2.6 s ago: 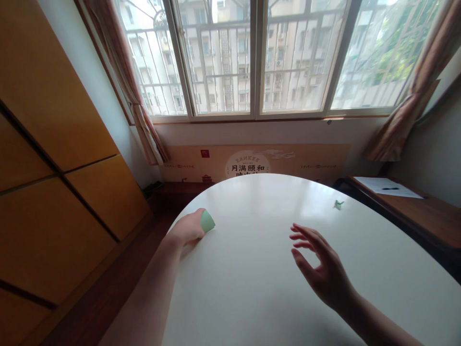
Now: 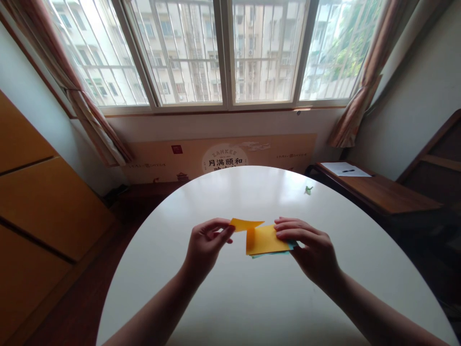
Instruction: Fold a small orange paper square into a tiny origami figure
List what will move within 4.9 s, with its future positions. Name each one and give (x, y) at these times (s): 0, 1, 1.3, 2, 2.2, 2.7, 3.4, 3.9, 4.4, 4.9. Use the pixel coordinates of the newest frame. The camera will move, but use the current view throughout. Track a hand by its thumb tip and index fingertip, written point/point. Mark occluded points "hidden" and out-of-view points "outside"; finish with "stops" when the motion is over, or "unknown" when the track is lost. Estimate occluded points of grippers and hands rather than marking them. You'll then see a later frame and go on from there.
stack of colored paper squares with green outer sheet: (269, 241) (272, 227) (268, 228) (252, 240) (252, 240) (253, 240) (254, 235) (226, 232) (166, 237) (166, 236)
orange paper square: (246, 225) (237, 258) (253, 285) stops
left hand: (238, 228)/(232, 227) (238, 249)/(236, 242) (248, 247)/(247, 244) (244, 240)/(244, 247) (243, 237)/(245, 245) (240, 238)/(242, 245) (242, 233)/(243, 239) (219, 226)/(216, 234) (161, 233)/(156, 234) (180, 208)/(180, 211)
right hand: (284, 239)/(276, 239) (280, 230)/(280, 227) (274, 231)/(272, 229) (262, 238)/(256, 229) (262, 238)/(253, 234) (265, 237)/(262, 244) (265, 235)/(263, 247) (260, 245)/(261, 255) (258, 291)/(248, 283) (260, 298)/(253, 265)

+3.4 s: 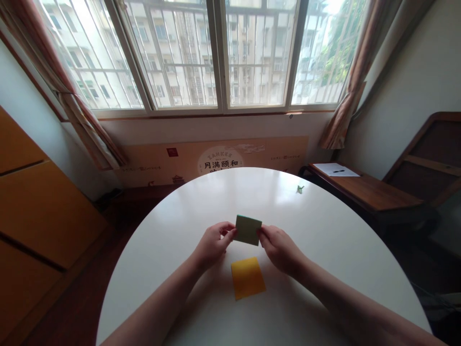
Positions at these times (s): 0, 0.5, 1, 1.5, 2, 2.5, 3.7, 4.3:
stack of colored paper squares with green outer sheet: (248, 230) (223, 229) (164, 236) (164, 235) stops
orange paper square: (248, 278) (248, 278) (248, 278) (248, 278) (250, 263) (251, 262) (259, 228) (257, 231)
left hand: (238, 229)/(238, 236) (215, 224)/(213, 232) (158, 234)/(153, 235) (178, 207)/(177, 211) (242, 222)/(242, 226) (245, 230)/(246, 232) (256, 233)/(253, 237) (251, 229)/(249, 233)
right hand: (259, 231)/(258, 242) (254, 240)/(256, 250) (253, 283)/(243, 276) (254, 289)/(248, 259) (258, 275)/(253, 255) (261, 264)/(253, 255) (265, 225)/(265, 230) (261, 231)/(256, 229)

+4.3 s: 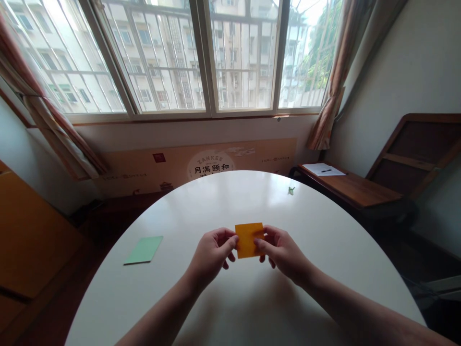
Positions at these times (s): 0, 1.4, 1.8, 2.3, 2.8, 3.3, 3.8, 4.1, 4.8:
orange paper square: (249, 239) (247, 250) (247, 242) (250, 256) (250, 257) (252, 263) (261, 251) (260, 259) (264, 266)
left hand: (242, 238)/(240, 242) (250, 249)/(248, 252) (254, 245)/(251, 244) (254, 245)/(251, 244) (253, 243)/(250, 249) (255, 247)/(254, 244) (251, 244)/(250, 246) (254, 247)/(254, 251) (251, 254)/(255, 253)
right hand: (252, 240)/(248, 238) (258, 240)/(251, 226) (252, 244)/(253, 245) (251, 249)/(251, 252) (254, 241)/(252, 254) (252, 254)/(240, 254) (256, 245)/(258, 252) (253, 250)/(254, 256) (255, 255)/(256, 261)

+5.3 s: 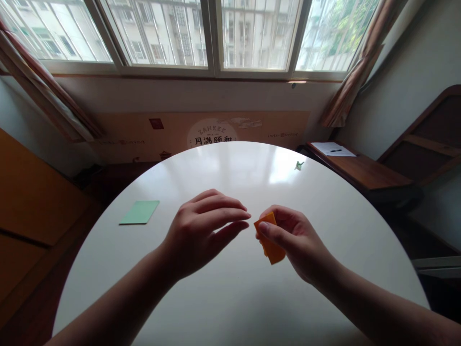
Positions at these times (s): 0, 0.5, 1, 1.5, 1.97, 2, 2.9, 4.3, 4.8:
left hand: (248, 225)/(254, 222) (251, 230)/(254, 227) (253, 238)/(257, 234) (253, 238)/(257, 234) (254, 236)/(258, 235) (254, 236)/(258, 235) (254, 237)/(258, 234) (258, 225)/(258, 228) (255, 225)/(254, 230)
right hand: (257, 226)/(257, 233) (255, 231)/(257, 236) (254, 237)/(258, 242) (253, 241)/(258, 242) (253, 240)/(259, 241) (254, 239)/(258, 241) (255, 237)/(258, 241) (257, 225)/(259, 231) (257, 222)/(258, 228)

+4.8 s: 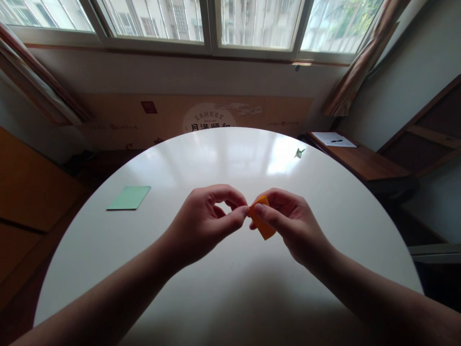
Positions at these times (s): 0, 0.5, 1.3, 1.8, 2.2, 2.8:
orange paper square: (263, 217) (258, 224) (243, 212) (244, 227) (245, 242) (271, 242)
left hand: (250, 211)/(248, 217) (247, 210)/(245, 216) (236, 200)/(232, 204) (234, 211)/(231, 214) (237, 221)/(235, 228) (244, 220)/(249, 222)
right hand: (252, 208)/(253, 215) (254, 206)/(254, 213) (267, 175)/(257, 189) (291, 153)/(276, 162) (241, 224)/(243, 231) (256, 222)/(259, 234)

